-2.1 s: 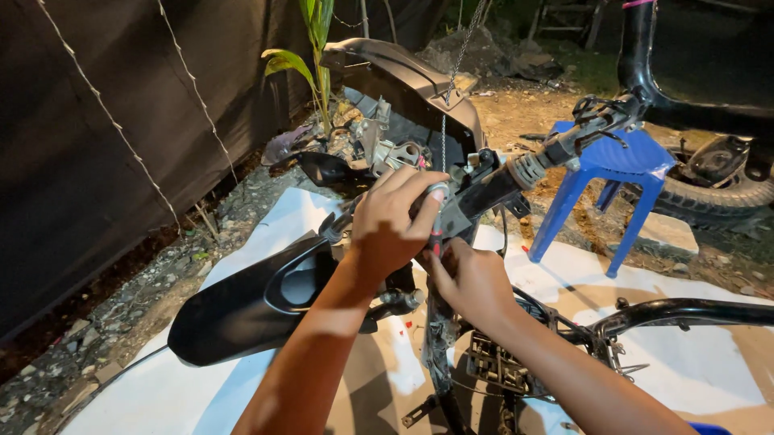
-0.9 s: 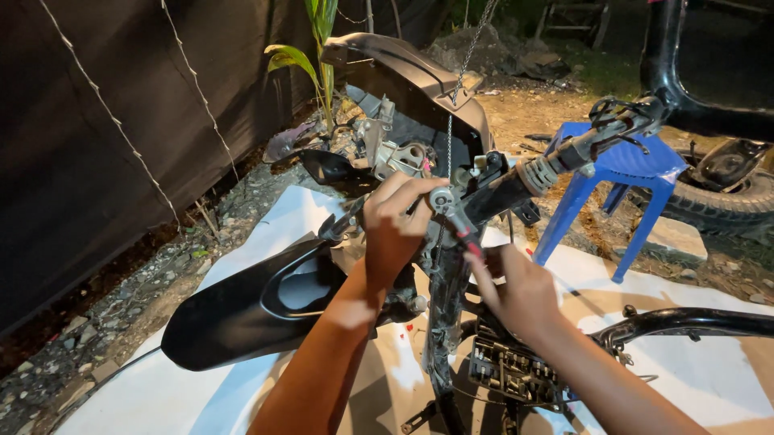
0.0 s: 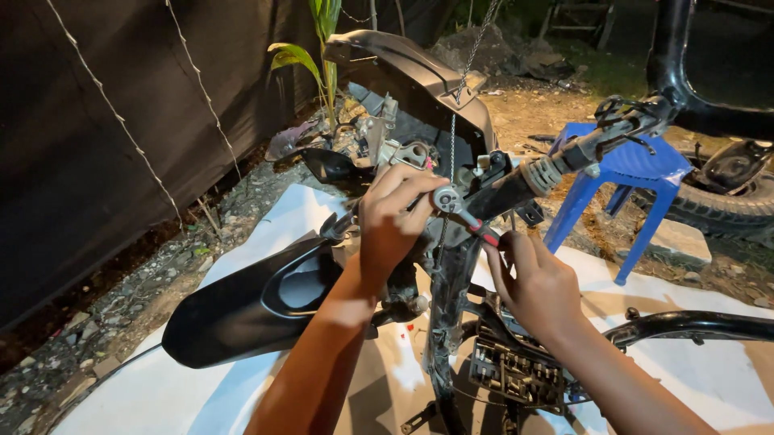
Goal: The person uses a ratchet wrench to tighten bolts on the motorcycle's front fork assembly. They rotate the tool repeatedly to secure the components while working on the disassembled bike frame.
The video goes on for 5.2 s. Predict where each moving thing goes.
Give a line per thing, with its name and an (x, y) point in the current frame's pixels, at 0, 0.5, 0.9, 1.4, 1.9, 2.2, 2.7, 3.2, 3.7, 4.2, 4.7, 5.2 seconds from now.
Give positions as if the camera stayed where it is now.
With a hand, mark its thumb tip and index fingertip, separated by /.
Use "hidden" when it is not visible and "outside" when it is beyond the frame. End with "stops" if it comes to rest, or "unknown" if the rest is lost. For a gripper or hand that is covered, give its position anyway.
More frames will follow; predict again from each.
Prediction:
ratchet wrench with red and black handle: (473, 224) (430, 227) (464, 230) (444, 232) (448, 227) (473, 225) (431, 227) (472, 227) (434, 228) (459, 232) (442, 231) (451, 231)
right hand: (489, 250)/(505, 243) (412, 265)/(419, 260) (469, 260)/(487, 258) (444, 270)/(457, 261) (445, 267)/(464, 262) (486, 250)/(506, 248) (406, 262)/(414, 257) (480, 255)/(498, 254) (410, 265)/(425, 263) (463, 262)/(482, 259) (432, 265)/(445, 264) (447, 267)/(464, 265)

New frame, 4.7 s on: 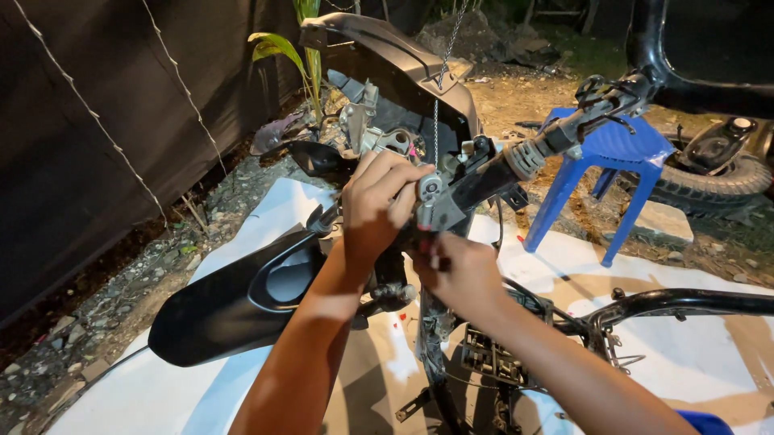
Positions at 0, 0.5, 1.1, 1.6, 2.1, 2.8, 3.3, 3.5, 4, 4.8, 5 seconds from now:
ratchet wrench with red and black handle: (426, 221) (435, 221) (432, 224) (442, 223) (434, 224) (467, 201) (413, 220) (428, 221) (448, 222) (467, 206) (456, 220)
right hand: (417, 256)/(430, 254) (432, 257)/(449, 255) (427, 262)/(445, 261) (443, 258)/(461, 257) (431, 261)/(447, 259) (493, 226)/(514, 232) (387, 257)/(402, 261) (424, 257)/(434, 259) (457, 252)/(479, 250) (490, 231)/(513, 235) (468, 249)/(488, 247)

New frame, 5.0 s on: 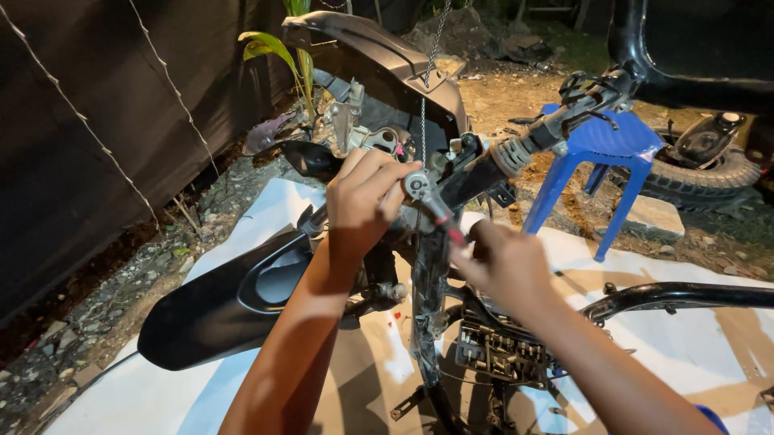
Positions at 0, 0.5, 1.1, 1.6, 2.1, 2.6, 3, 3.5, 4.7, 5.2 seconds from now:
ratchet wrench with red and black handle: (441, 217) (413, 217) (425, 221) (430, 217) (421, 219) (428, 216) (441, 209) (418, 217) stops
right hand: (453, 247)/(473, 244) (406, 257)/(415, 254) (428, 262)/(442, 256) (438, 255)/(451, 249) (420, 262)/(436, 262) (444, 255)/(449, 255) (460, 242)/(479, 240) (428, 259)/(436, 254) (397, 244)/(418, 225) (410, 252)/(421, 236)

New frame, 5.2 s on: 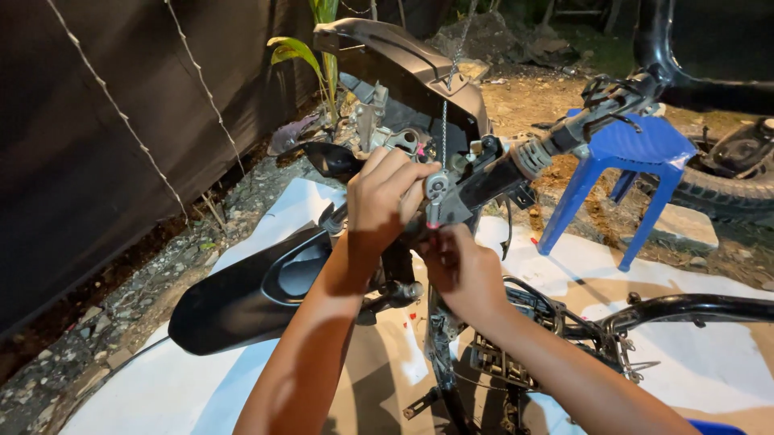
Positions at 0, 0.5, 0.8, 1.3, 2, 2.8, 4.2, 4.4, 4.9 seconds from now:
ratchet wrench with red and black handle: (433, 219) (476, 204) (434, 218) (453, 216) (422, 218) (470, 213) (415, 217) (428, 220) (464, 208)
right hand: (428, 253)/(439, 237) (497, 227)/(508, 211) (431, 252)/(439, 243) (459, 246)/(466, 234) (400, 270)/(408, 249) (487, 234)/(504, 229) (390, 252)/(399, 254) (420, 260)/(436, 257) (484, 234)/(493, 227)

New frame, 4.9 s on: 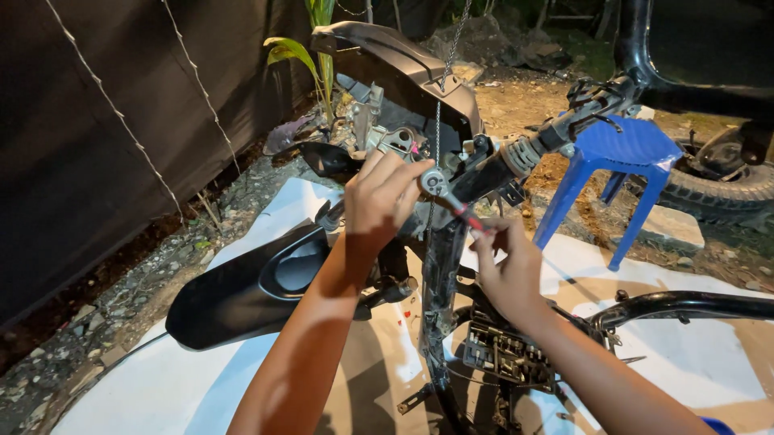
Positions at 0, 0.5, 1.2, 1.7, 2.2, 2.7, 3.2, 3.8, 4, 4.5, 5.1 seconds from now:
ratchet wrench with red and black handle: (458, 208) (418, 217) (443, 217) (426, 219) (466, 208) (423, 217) (467, 198) (422, 214) (438, 218) (449, 217) (447, 220)
right hand: (478, 234)/(486, 226) (397, 251)/(405, 253) (451, 251)/(465, 244) (423, 252)/(432, 247) (481, 231)/(496, 223) (403, 250)/(408, 246) (489, 222)/(501, 214) (407, 252)/(417, 250) (440, 252)/(458, 251) (449, 250)/(465, 240) (442, 247)/(444, 245)

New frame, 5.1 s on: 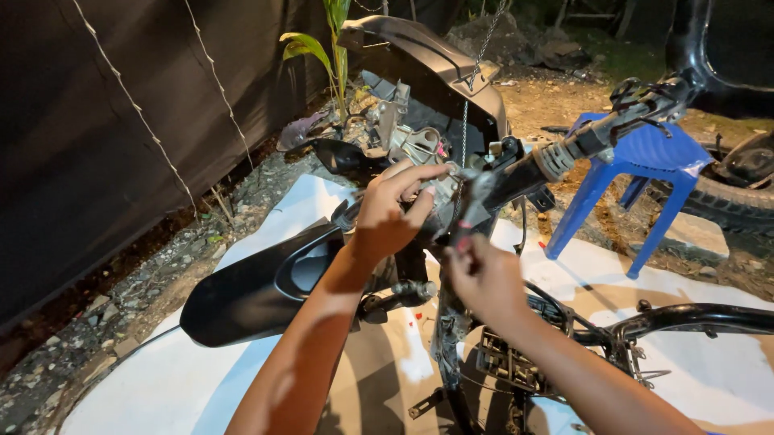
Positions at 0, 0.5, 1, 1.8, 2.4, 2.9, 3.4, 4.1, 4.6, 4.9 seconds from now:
ratchet wrench with red and black handle: (468, 226) (511, 235) (481, 254) (491, 203) (461, 200) (456, 193) (450, 187) (464, 191) (451, 197) (454, 208)
left hand: (431, 192)/(446, 168) (459, 179)/(458, 172) (463, 177)/(453, 168) (441, 169)/(436, 157) (435, 157)/(434, 152) (440, 146)/(438, 158) (437, 144)/(441, 160) (454, 166)/(451, 152) stops
right hand: (462, 253)/(464, 251) (486, 276)/(501, 283) (475, 288)/(479, 281) (499, 187)/(480, 196) (471, 191)/(456, 193) (459, 188)/(448, 189) (449, 181)/(445, 178) (466, 188)/(448, 181) (410, 221)/(423, 205) (449, 226)/(462, 212)

